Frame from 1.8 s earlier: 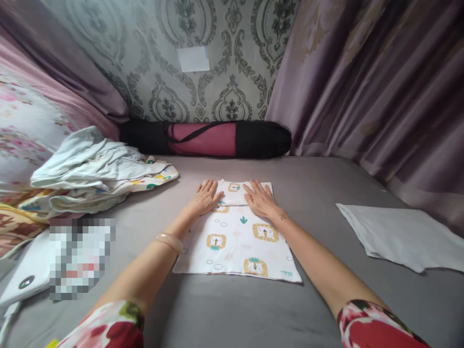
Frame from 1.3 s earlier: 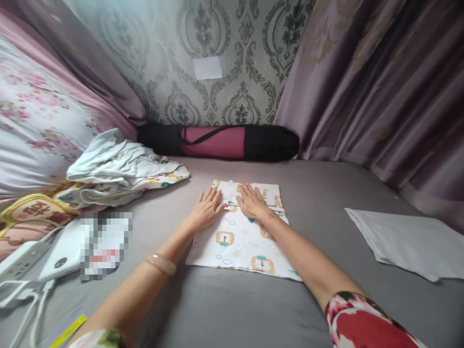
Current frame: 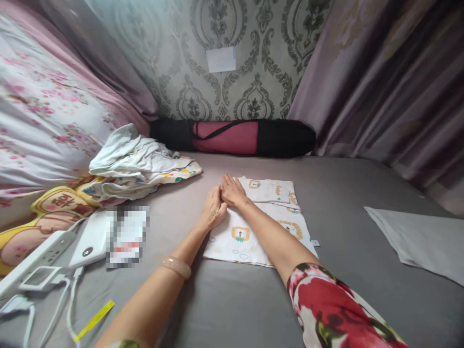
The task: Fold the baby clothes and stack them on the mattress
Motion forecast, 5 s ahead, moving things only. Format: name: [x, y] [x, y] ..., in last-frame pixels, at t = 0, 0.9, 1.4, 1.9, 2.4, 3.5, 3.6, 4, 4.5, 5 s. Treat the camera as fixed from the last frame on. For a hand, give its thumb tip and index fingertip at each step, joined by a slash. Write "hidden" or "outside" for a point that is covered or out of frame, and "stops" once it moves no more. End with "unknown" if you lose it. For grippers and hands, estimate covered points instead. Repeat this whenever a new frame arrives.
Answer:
lion-print baby garment: [261, 222] [261, 222] [261, 222] [262, 224] [263, 224] [260, 196] stops
left hand: [223, 203]/[221, 186] [243, 225]/[245, 210] [221, 262]/[229, 260] [209, 253]/[221, 250] [216, 237]/[222, 231] [225, 181]/[224, 183] [226, 181]/[224, 183] [225, 183]/[223, 187] [250, 189]/[248, 180] [258, 199]/[255, 185]
right hand: [220, 186]/[222, 178] [289, 250]/[279, 228] [323, 286]/[308, 280] [332, 276]/[310, 267] [327, 260]/[318, 256] [297, 185]/[292, 181] [297, 185]/[292, 181] [294, 186]/[294, 186] [283, 186]/[282, 176] [261, 199]/[258, 185]

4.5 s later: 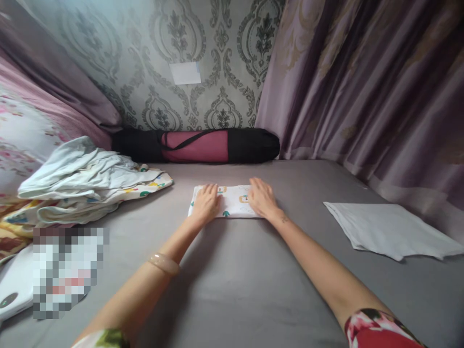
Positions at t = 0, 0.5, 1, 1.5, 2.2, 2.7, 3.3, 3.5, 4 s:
left hand: [220, 196]/[218, 187] [230, 205]/[227, 191] [225, 199]/[223, 187] [218, 200]/[213, 189] [206, 198]/[203, 190] [199, 204]/[198, 195] [194, 202]/[194, 195] [193, 202]/[192, 195] [188, 200]/[190, 193]
right hand: [251, 190]/[251, 180] [232, 205]/[229, 191] [235, 198]/[235, 187] [236, 201]/[238, 190] [251, 196]/[256, 187] [241, 198]/[245, 188] [220, 197]/[225, 187] [209, 197]/[214, 186] [197, 196]/[203, 185]

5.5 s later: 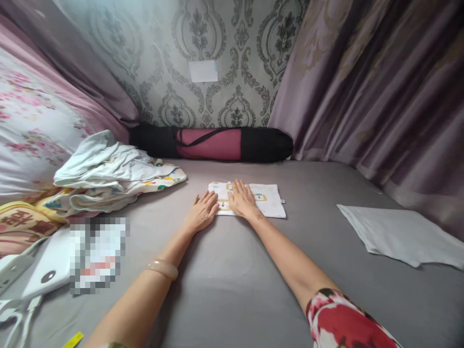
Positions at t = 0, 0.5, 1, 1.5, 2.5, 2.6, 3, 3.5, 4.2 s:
lion-print baby garment: [245, 199] [245, 199] [245, 199] [243, 200] [261, 222] [258, 228] [256, 237] stops
left hand: [217, 205]/[218, 195] [217, 204]/[217, 196] [230, 196]/[228, 187] [219, 185]/[222, 183] [215, 220]/[223, 219] [212, 235]/[224, 233] [207, 254]/[223, 252] [249, 230]/[250, 214] [248, 231]/[244, 215]
right hand: [230, 193]/[234, 183] [250, 193]/[255, 184] [264, 195]/[270, 187] [268, 188]/[265, 186] [307, 228]/[292, 224] [308, 241]/[293, 238] [315, 257]/[294, 253] [255, 232]/[250, 213] [254, 229]/[249, 211]

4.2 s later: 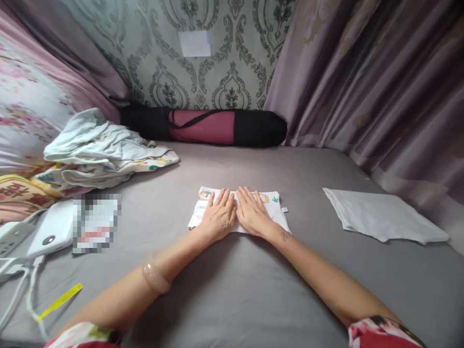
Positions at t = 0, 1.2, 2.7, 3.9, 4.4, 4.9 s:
left hand: [234, 208]/[233, 195] [219, 204]/[214, 193] [195, 194]/[201, 189] [194, 193]/[200, 188] [197, 199]/[195, 191] [207, 205]/[198, 207]
right hand: [240, 207]/[237, 192] [256, 210]/[255, 196] [235, 206]/[239, 193] [195, 207]/[200, 192] [250, 194]/[246, 186] [285, 210]/[287, 218]

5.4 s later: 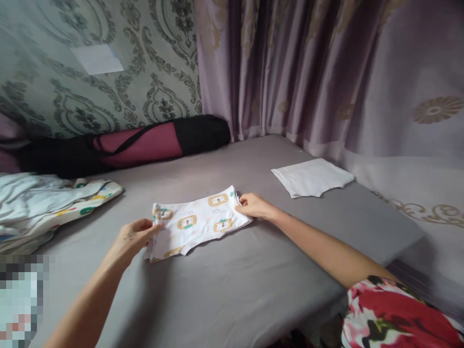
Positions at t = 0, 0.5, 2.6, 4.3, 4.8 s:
lion-print baby garment: [198, 221] [256, 190] [311, 176] [268, 172] [268, 172]
white button-up baby shirt: [18, 201] hidden hidden outside outside
left hand: [169, 223]/[157, 231] [226, 176]/[217, 179] [303, 189]/[301, 192] outside unknown
right hand: [236, 210]/[240, 209] [284, 184]/[285, 185] [323, 170]/[331, 166] unknown

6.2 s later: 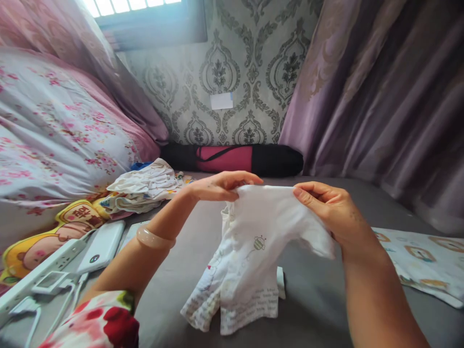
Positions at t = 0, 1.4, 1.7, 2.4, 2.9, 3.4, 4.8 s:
white button-up baby shirt: [250, 249] [285, 263] [293, 261] [242, 215] [239, 205] [255, 215] [274, 286]
left hand: [241, 203]/[261, 184] [260, 224]/[266, 211] [273, 218]/[269, 211] [220, 167]/[217, 170] [211, 173]/[206, 173] [219, 180]/[212, 178] [189, 203]/[196, 195]
right hand: [293, 191]/[288, 192] [326, 206]/[322, 208] [334, 205]/[329, 208] [286, 179]/[280, 181] [296, 174]/[297, 176] [309, 188]/[311, 186] [347, 202]/[334, 195]

